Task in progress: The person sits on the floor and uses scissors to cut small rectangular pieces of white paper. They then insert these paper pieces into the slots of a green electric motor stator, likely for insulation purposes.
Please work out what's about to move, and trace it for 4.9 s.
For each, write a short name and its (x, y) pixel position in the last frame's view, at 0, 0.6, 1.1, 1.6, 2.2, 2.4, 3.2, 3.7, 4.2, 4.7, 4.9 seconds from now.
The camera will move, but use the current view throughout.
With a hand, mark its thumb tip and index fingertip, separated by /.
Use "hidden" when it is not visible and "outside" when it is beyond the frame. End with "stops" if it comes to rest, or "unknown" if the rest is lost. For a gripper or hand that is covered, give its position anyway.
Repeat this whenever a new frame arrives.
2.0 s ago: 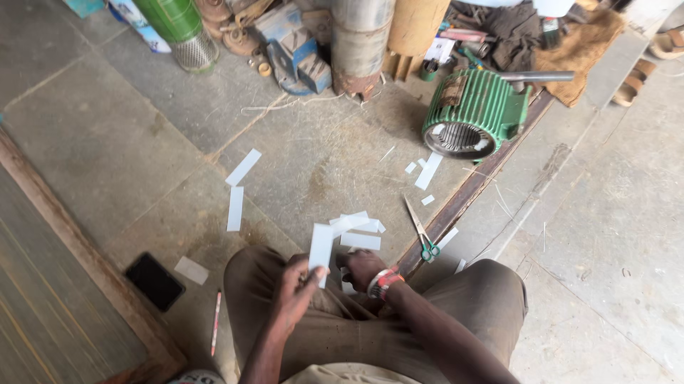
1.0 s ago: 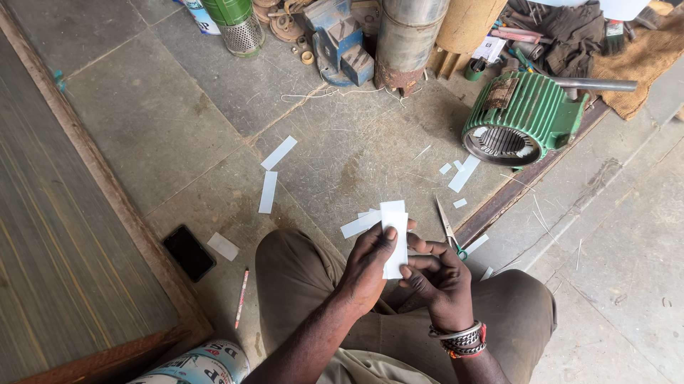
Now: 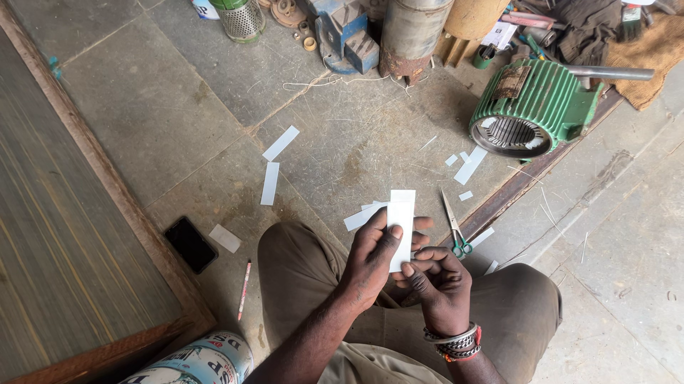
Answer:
green-handled scissors: (454, 227) (454, 227) (454, 227) (454, 227) (451, 228) (455, 229) (443, 295) (444, 295) (444, 295) (441, 291) (436, 283)
short white paper template strip: (400, 237) (396, 238) (396, 237) (391, 235) (363, 242) (374, 241) (412, 257) (416, 258) (417, 258) (414, 256) (412, 252)
white paper strip: (402, 215) (397, 212) (397, 213) (396, 216) (387, 230) (395, 240) (410, 259) (397, 266) (400, 272) (404, 271) (405, 279)
left hand: (398, 225)/(414, 218) (394, 221)/(413, 214) (395, 222)/(413, 217) (389, 223)/(406, 225) (366, 229)/(381, 240) (378, 231)/(387, 247) (408, 255)/(403, 274) (411, 258)/(406, 279) (414, 259)/(408, 279) (410, 255)/(405, 274) (406, 250)/(405, 269)
right hand: (408, 269)/(415, 255) (407, 273)/(414, 261) (409, 273)/(413, 264) (434, 262)/(434, 252) (454, 243)/(460, 228) (453, 249)/(467, 240) (447, 349)/(456, 298) (449, 350)/(456, 301) (448, 352)/(457, 301) (440, 341)/(440, 319) (436, 332)/(437, 312)

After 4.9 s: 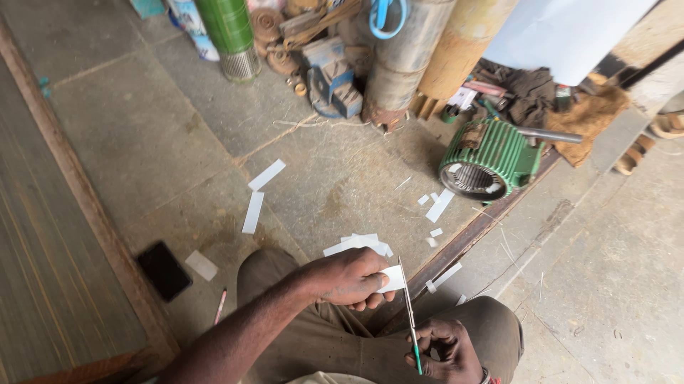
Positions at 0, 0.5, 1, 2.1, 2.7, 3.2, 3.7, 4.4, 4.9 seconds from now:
green-handled scissors: (410, 315) (412, 249) (404, 251) (398, 239) (400, 245) stops
short white paper template strip: (389, 279) (347, 259) (284, 196) (306, 189) (370, 255) (375, 247) (368, 251) (363, 247) (364, 252)
white paper strip: (393, 277) (359, 267) (343, 246) stops
white paper strip: (253, 212) (253, 212) (253, 212) (313, 212) (388, 238) (377, 231) (367, 233) (364, 228) (368, 236)
left hand: (384, 278)/(382, 297) (366, 248)/(363, 242) (301, 192)/(287, 181) (319, 205)/(315, 205) (377, 244)/(377, 242) (371, 241)/(364, 218) (367, 233)/(381, 231) (363, 232)/(376, 238) (366, 239)/(377, 250)
right hand: (410, 365)/(411, 344) (413, 265)/(419, 258) (410, 259)/(410, 244) (395, 258)/(395, 243) (385, 262)/(381, 262) (373, 272)/(370, 267) (375, 273)/(370, 269) (398, 263)/(397, 262) (420, 270)/(427, 263)

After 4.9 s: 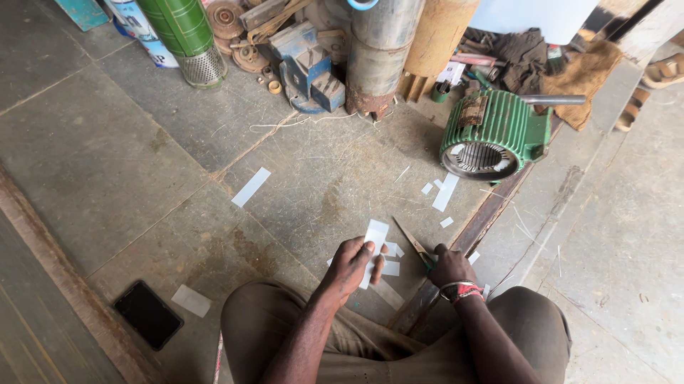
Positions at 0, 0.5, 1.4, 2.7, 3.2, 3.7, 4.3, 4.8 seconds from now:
green-handled scissors: (418, 247) (430, 312) (423, 319) (419, 319) (426, 315) (419, 317) (426, 315) (430, 322)
short white paper template strip: (372, 256) (382, 251) (399, 277) (389, 273) (401, 281) (396, 274) (402, 281) (407, 285)
white paper strip: (375, 239) (391, 247) (408, 275) (399, 270) (411, 279) (406, 273) (412, 280) (417, 283)
left hand: (372, 241)/(385, 251) (378, 249)/(379, 269) (393, 275)/(390, 294) (384, 272)/(382, 291) (397, 281)/(392, 298) (392, 275)/(385, 296) (398, 281)/(392, 301) (401, 283)/(395, 305)
right hand: (432, 263)/(437, 254) (444, 359)/(445, 320) (426, 371)/(423, 333) (423, 365)/(430, 331) (419, 363)/(433, 329) (416, 369)/(411, 342) (426, 367)/(436, 336) (431, 374)/(434, 332)

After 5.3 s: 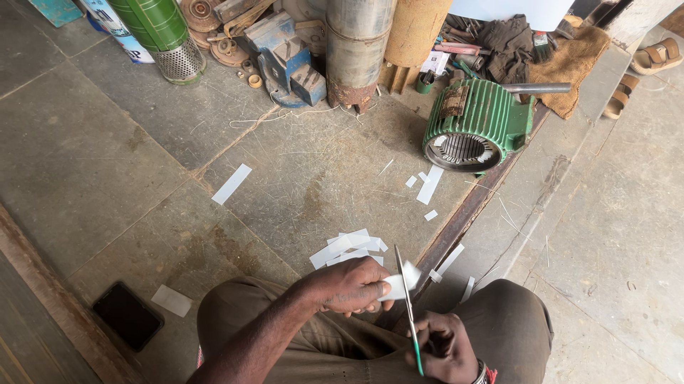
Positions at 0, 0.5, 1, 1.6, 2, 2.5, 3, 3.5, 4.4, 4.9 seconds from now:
green-handled scissors: (409, 309) (430, 291) (428, 269) (421, 249) (418, 239) stops
short white paper template strip: (392, 288) (372, 262) (313, 194) (228, 186) (310, 187) (348, 247) (364, 252) stops
white paper strip: (397, 286) (368, 265) (355, 240) (355, 240) (355, 240) hidden hidden hidden hidden hidden
white paper strip: (231, 183) (231, 183) (231, 183) (242, 180) (319, 192) (385, 235) (362, 231) (361, 238) (358, 235) (363, 228)
left hand: (387, 289)/(380, 308) (368, 263)/(369, 260) (321, 207)/(310, 191) (252, 195)/(232, 193) (338, 199)/(320, 198) (338, 228)/(362, 223) (367, 231)/(336, 202) (359, 228)/(377, 225) (359, 227)/(376, 225) (362, 230)/(381, 230)
right hand: (414, 358)/(427, 321) (415, 336)/(416, 313) (430, 306)/(435, 289) (427, 274)/(436, 265) (405, 269)/(409, 248) (386, 259)/(384, 254) (374, 271)/(369, 264) stops

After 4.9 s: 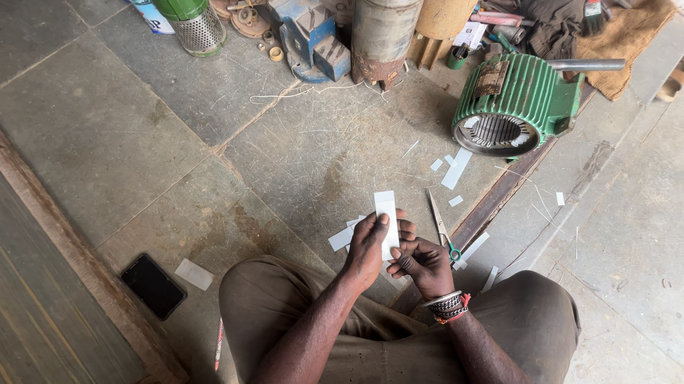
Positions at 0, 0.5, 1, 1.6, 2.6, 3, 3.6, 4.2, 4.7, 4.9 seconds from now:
green-handled scissors: (441, 228) (442, 231) (440, 227) (443, 307) (441, 308) (444, 291) (407, 267) (424, 263) (414, 263) (418, 268)
short white paper template strip: (387, 231) (378, 225) (386, 236) (410, 243) (420, 265) (410, 255) (359, 233) (358, 210) (350, 192) (321, 193)
white paper strip: (386, 213) (376, 206) (394, 225) (420, 243) (434, 269) (416, 258) (361, 244) (369, 229) stops
left hand: (382, 213)/(402, 214) (378, 208)/(391, 217) (391, 229)/(399, 240) (406, 242)/(399, 265) (416, 264)/(407, 283) (408, 254)/(402, 273) (361, 229)/(358, 224) (358, 212)/(354, 209) (349, 193)/(351, 190) (320, 190)/(325, 188)
right hand: (396, 254)/(393, 249) (444, 254)/(453, 248) (444, 250)/(457, 238) (450, 343)/(444, 317) (430, 353)/(451, 314) (433, 328)/(436, 306) (432, 268)/(430, 265) (444, 278)/(447, 259) (401, 282)/(393, 262) (380, 296)/(365, 281)

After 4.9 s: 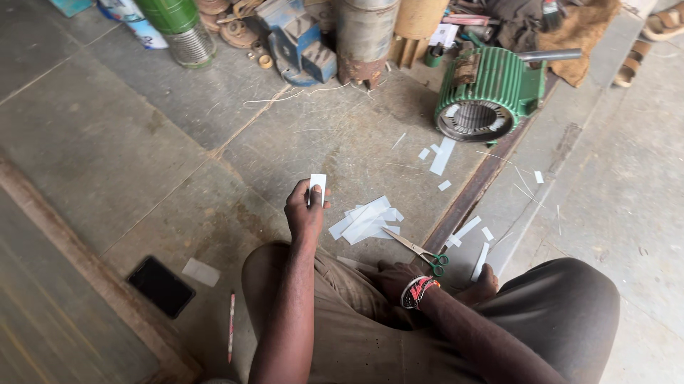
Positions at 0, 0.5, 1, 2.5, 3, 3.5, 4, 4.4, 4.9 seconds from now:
green motor stator: (487, 94) (487, 94) (487, 94) (483, 102) (463, 109) (435, 109) (434, 110) (422, 132) (399, 159)
short white paper template strip: (317, 189) (326, 206) (288, 197) (508, 164) (509, 149) (467, 143) (453, 144) (457, 146) (442, 148)
white paper strip: (442, 156) (442, 156) (297, 149) (271, 171) stops
small white paper scrap: (423, 154) (423, 154) (289, 164) (235, 173) stops
left hand: (316, 186)/(321, 184) (325, 204)/(331, 199) (286, 191)/(284, 188) (434, 140)/(478, 74) (424, 160)/(445, 94) (395, 158)/(391, 106) (401, 90)/(395, 104) (371, 123)/(370, 147) (354, 121)/(349, 154)
right hand: (380, 286)/(365, 272) (386, 206)/(391, 187) (293, 212)/(294, 178) (502, 152)/(513, 144) (493, 137)/(495, 129) (455, 133)/(458, 122) (430, 143)/(458, 120) (448, 138)/(445, 134) (434, 137)/(433, 148)

